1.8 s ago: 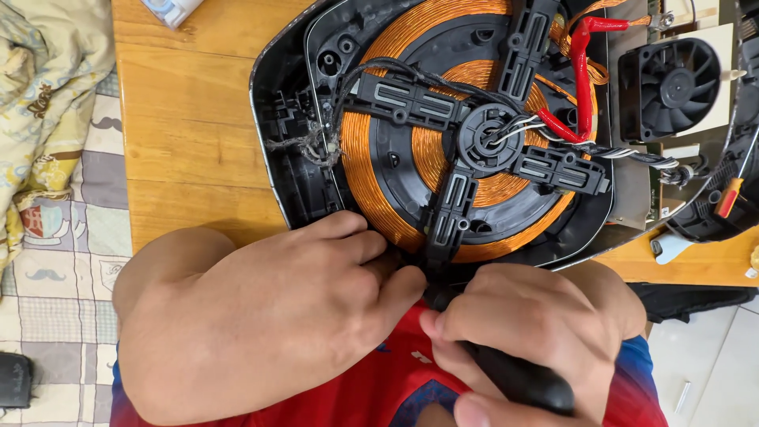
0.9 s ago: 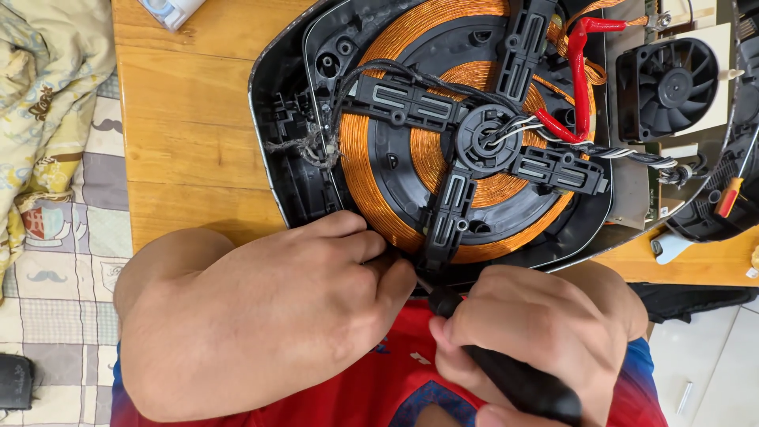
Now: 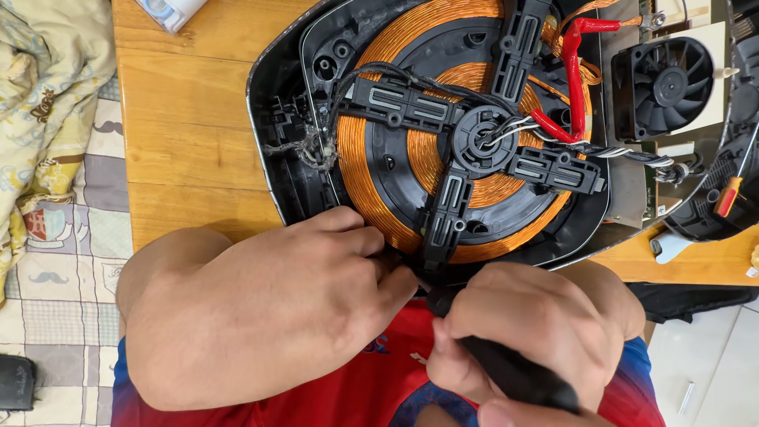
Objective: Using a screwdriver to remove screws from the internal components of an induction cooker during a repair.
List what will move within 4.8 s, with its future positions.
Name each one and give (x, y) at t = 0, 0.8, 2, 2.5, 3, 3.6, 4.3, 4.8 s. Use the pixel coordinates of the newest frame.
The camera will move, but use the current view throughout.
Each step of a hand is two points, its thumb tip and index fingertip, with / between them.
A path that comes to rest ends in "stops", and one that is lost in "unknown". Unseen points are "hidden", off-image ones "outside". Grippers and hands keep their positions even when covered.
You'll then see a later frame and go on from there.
right hand: (425, 321)/(450, 312) (424, 321)/(456, 318) (430, 332)/(467, 318) (429, 379)/(457, 326) (433, 340)/(466, 347) (416, 340)/(463, 328) (425, 346)/(451, 331) (439, 354)/(465, 339)

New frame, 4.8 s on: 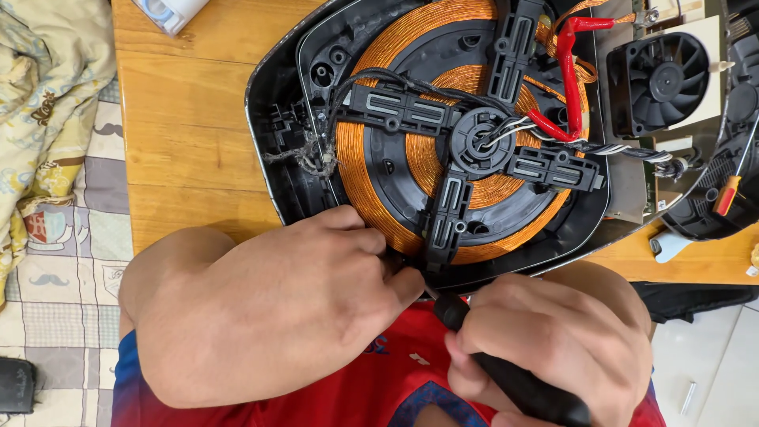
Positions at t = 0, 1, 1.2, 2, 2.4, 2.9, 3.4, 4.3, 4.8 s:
black-handled screwdriver: (490, 361) (487, 362) (488, 361) (477, 380) (482, 380) (484, 382) (487, 385) (486, 389) (484, 392)
left hand: (381, 313)/(385, 293) (383, 313)/(391, 292) (382, 311)/(391, 291) (389, 317)/(414, 274) (384, 312)/(405, 272) (386, 309)/(401, 278) (385, 311)/(402, 280) (387, 307)/(403, 277) (384, 311)/(395, 289)
right hand: (441, 351)/(466, 336) (430, 350)/(460, 330) (435, 331)/(466, 328) (426, 357)/(454, 348) (450, 416)/(451, 350) (465, 426)/(454, 349) outside/(456, 354) (459, 426)/(457, 361) (444, 389)/(458, 365)

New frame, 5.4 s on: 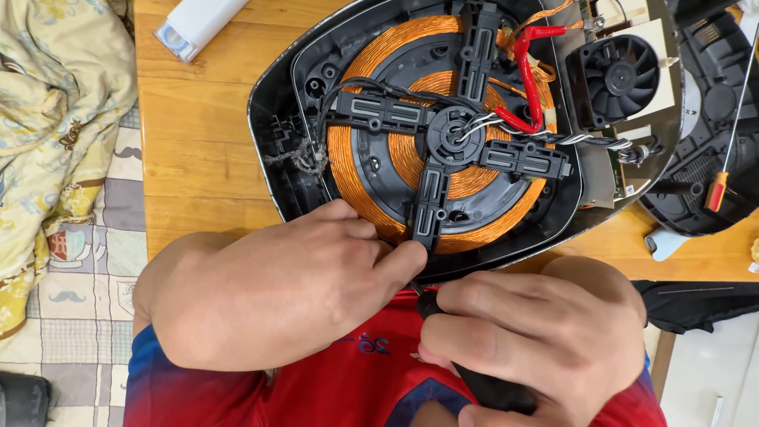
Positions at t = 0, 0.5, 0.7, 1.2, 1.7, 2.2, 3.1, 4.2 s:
black-handled screwdriver: (465, 365) (467, 358) (471, 369) (473, 364) (473, 358) (474, 359) (479, 363) (520, 343)
left hand: (376, 294)/(385, 275) (377, 298)/(389, 273) (375, 296)/(386, 274) (381, 296)/(389, 273) (374, 304)/(391, 281) (380, 307)/(401, 275) (399, 309)/(404, 276) (398, 312)/(400, 281)
right hand: (445, 399)/(432, 340) (430, 360)/(435, 331) (433, 365)/(444, 342) (440, 352)/(450, 336) (460, 402)/(432, 334) (473, 406)/(432, 337) (432, 354)/(439, 339) (499, 373)/(543, 383)

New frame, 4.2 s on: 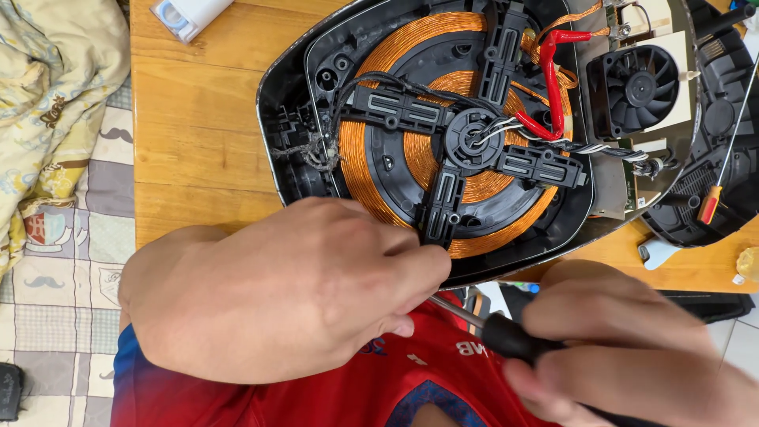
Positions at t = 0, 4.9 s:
opened induction cooker with copper coil: (474, 139) (441, 171)
left hand: (407, 316)/(412, 284) (496, 265)/(484, 252)
right hand: (506, 378)/(550, 390) (699, 117)/(713, 73)

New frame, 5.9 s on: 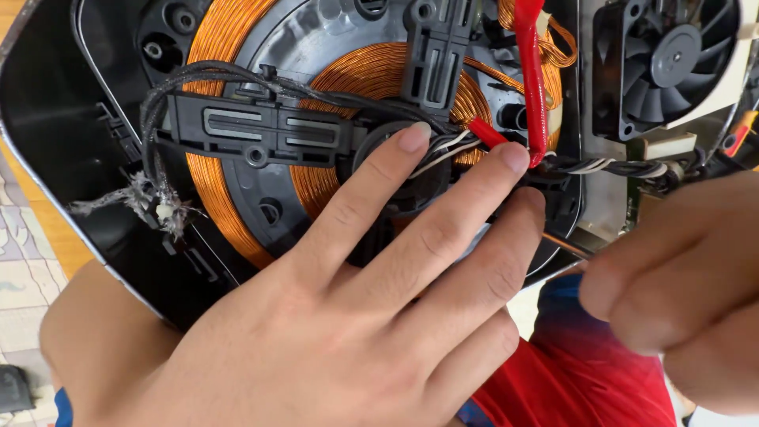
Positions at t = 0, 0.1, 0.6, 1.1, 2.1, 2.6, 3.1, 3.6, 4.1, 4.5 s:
black-handled screwdriver: (664, 288) (664, 297) (660, 316) (687, 334) (638, 352) (639, 375) (637, 352) (637, 353) (644, 358) (642, 357)
opened induction cooker with copper coil: (403, 154) (406, 153) (407, 142) (414, 139) (397, 133) (404, 139) (398, 133) (394, 133) (388, 131) (385, 132)
left hand: (513, 353)/(504, 335) (497, 352)/(490, 336) (466, 347)/(456, 332) (450, 340)/(440, 326) (499, 311)/(508, 299) (499, 327)/(530, 297) (507, 303)/(527, 278) (501, 304)/(536, 271) (500, 292)/(512, 276) (499, 293)/(513, 276)
right hand: (638, 395)/(685, 385) (608, 389)/(654, 379) (676, 392)/(653, 382) (676, 409)/(642, 379) outside/(709, 402) outside/(693, 410) outside/(689, 409) outside outside outside

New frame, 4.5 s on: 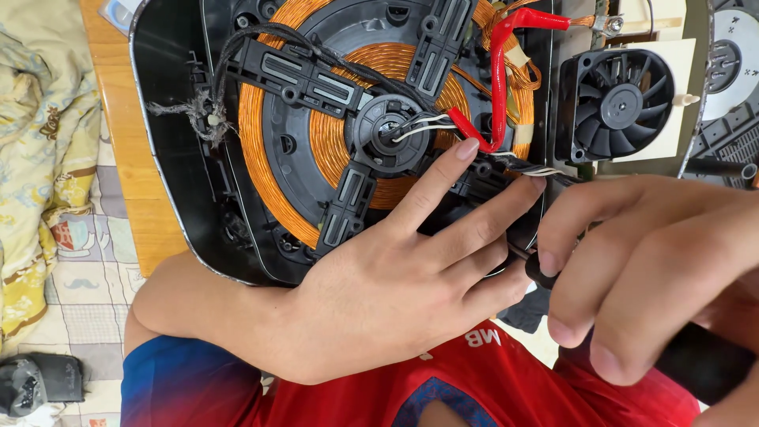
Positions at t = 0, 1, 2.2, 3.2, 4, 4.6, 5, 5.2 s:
black-handled screwdriver: (605, 305) (606, 303) (600, 304) (601, 309) (601, 326) (596, 337) stops
left hand: (491, 266)/(503, 249) (489, 263)/(505, 247) (487, 263)/(497, 247) (488, 266)/(498, 248) (489, 273)/(502, 250) (497, 287)/(498, 277) (490, 280)/(486, 257) (484, 278)/(472, 262)
right hand: (650, 402)/(651, 376) (665, 389)/(668, 306) (715, 319)/(635, 344) outside/(660, 375) (708, 415)/(663, 387) (705, 384)/(632, 394) (702, 385)/(639, 403) (709, 390)/(661, 379)

